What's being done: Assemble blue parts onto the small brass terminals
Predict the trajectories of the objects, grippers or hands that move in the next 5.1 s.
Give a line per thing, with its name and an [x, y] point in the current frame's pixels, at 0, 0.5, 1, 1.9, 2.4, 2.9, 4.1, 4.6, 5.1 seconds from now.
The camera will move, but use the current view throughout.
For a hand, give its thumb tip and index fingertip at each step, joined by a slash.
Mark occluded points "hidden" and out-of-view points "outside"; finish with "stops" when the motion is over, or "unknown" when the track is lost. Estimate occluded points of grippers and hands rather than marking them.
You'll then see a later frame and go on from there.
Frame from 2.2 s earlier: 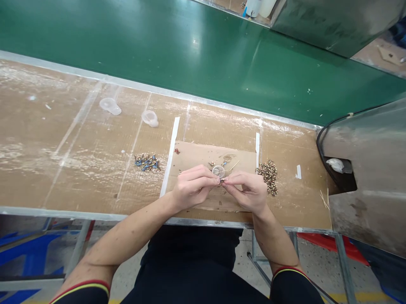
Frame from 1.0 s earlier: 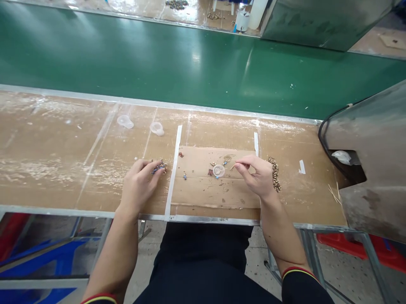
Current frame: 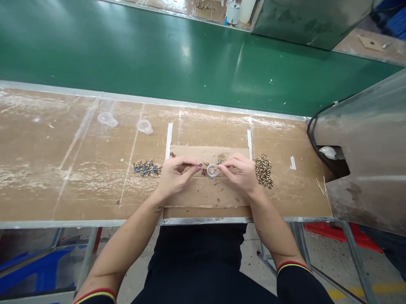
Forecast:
small blue part: [202, 165] [210, 175] [211, 176] [204, 176] [201, 175] [203, 175] [211, 177] [210, 178] [209, 179]
small brass terminal: hidden hidden hidden hidden hidden [257, 152] [216, 176] [213, 177] [212, 179]
left hand: [203, 166]/[201, 166] [209, 175]/[209, 178] [210, 176]/[208, 179] [207, 176]/[200, 179] [203, 176]/[198, 178] [204, 176]/[200, 176] [211, 179]/[212, 178] [211, 180]/[209, 180] [209, 179]/[208, 185]
right hand: [219, 165]/[220, 169] [229, 167]/[231, 173] [226, 169]/[227, 174] [214, 171]/[215, 172] [257, 157]/[256, 156] [258, 152]/[256, 151] [216, 179]/[216, 179] [215, 180]/[213, 179] [213, 181]/[211, 182]

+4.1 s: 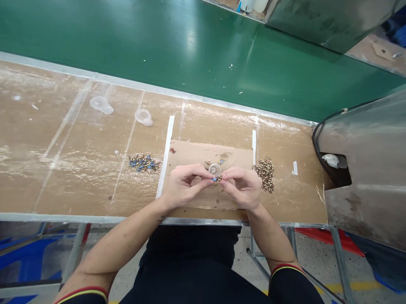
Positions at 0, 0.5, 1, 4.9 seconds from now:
left hand: [214, 182]/[215, 181] [214, 182]/[212, 182] [212, 181]/[211, 188] unknown

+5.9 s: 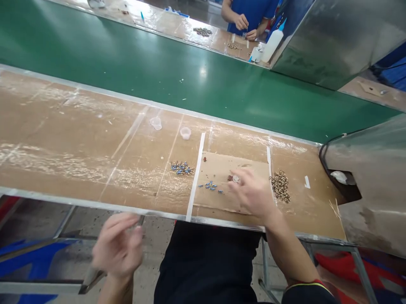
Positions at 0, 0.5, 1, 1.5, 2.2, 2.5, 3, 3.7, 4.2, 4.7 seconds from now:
wooden toothpick: hidden hidden [241, 175] [247, 175] [258, 175] [256, 176] [255, 176] hidden hidden hidden
small blue part: hidden hidden [238, 166] [232, 166] [244, 178] [244, 178] [244, 178] [244, 177] [244, 182] [243, 177]
right hand: [230, 179]/[229, 174] [248, 173]/[244, 170] [242, 175]/[238, 177] [239, 174]/[242, 180] [264, 172]/[263, 177] [261, 172]/[260, 178] [261, 173]/[260, 178] [278, 160]/[274, 162] [273, 173]/[271, 173] [277, 171]/[274, 170]

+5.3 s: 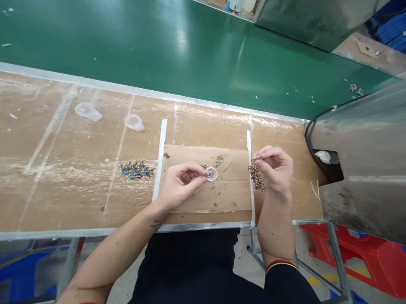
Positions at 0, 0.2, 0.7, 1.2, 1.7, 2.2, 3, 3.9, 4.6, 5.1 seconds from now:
wooden toothpick: hidden hidden hidden hidden hidden hidden hidden [232, 171] [216, 170] [212, 178]
small blue part: [207, 175] [209, 176] [212, 178] [211, 180] [211, 183] [207, 180] [210, 185] hidden hidden hidden
small brass terminal: [253, 162] [240, 171] [220, 177] [216, 179] [215, 181] [213, 180] [214, 185] hidden hidden hidden
left hand: [211, 179]/[206, 177] [213, 179]/[208, 178] [213, 181]/[211, 182] [211, 183]/[211, 184] [211, 185]/[213, 190] [209, 183]/[207, 183] [210, 187]/[210, 192] [131, 169]/[131, 171] [170, 186]/[176, 186] [173, 182]/[178, 179]
right hand: [253, 161]/[260, 158] [239, 174]/[245, 168] [220, 179]/[226, 172] [216, 182]/[229, 175] [215, 185]/[232, 186] [218, 186]/[222, 177] [216, 186]/[211, 186] [237, 175]/[234, 172] [220, 169]/[217, 171] [213, 178]/[214, 179]

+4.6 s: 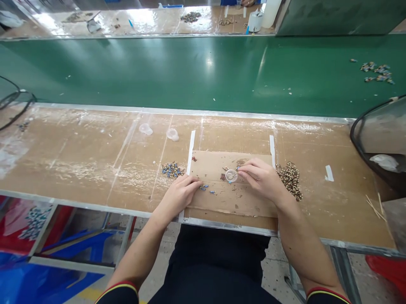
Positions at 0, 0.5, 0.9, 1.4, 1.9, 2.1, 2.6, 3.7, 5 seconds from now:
small blue part: hidden [202, 179] [202, 178] [204, 173] [218, 173] [223, 179] [226, 182] [226, 183] hidden
left hand: [196, 184]/[201, 185] [199, 181]/[203, 180] [198, 179]/[203, 179] [203, 173]/[205, 171] [218, 174]/[218, 174] [222, 179]/[223, 181] [226, 183]/[227, 183] [225, 183]/[227, 185] [214, 196]/[205, 194]
right hand: [239, 171]/[237, 173] [233, 179]/[234, 180] [233, 175]/[234, 178] [231, 174]/[233, 178] [234, 174]/[234, 179] [248, 171]/[245, 174] [247, 178]/[244, 179] [248, 178]/[245, 178] [285, 165]/[285, 166]

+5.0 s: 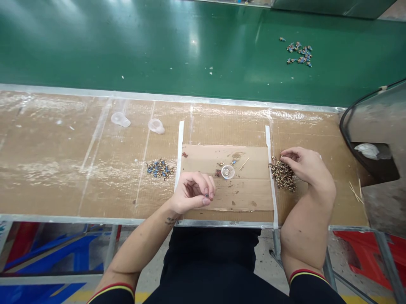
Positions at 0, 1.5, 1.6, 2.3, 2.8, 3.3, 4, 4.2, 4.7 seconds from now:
small blue part: hidden [223, 185] [223, 185] [224, 191] [225, 197] [224, 190] [225, 188] [225, 187] [223, 193]
small brass terminal: hidden [228, 185] [227, 185] [227, 192] [227, 198] [226, 190] [229, 188] [228, 186] [225, 191]
left hand: [214, 202]/[201, 198] [224, 189]/[220, 188] [224, 189]/[221, 188] [226, 193]/[223, 195] [226, 200]/[222, 201] [224, 192]/[221, 194] [227, 191]/[228, 191] [224, 190]/[229, 190] [224, 194]/[228, 193]
right hand: [281, 156]/[280, 157] [229, 188]/[231, 186] [228, 188]/[229, 187] [230, 195]/[226, 196] [232, 201]/[228, 206] [231, 194]/[232, 191] [230, 189]/[226, 189] [228, 189]/[226, 189] [226, 193]/[223, 194]

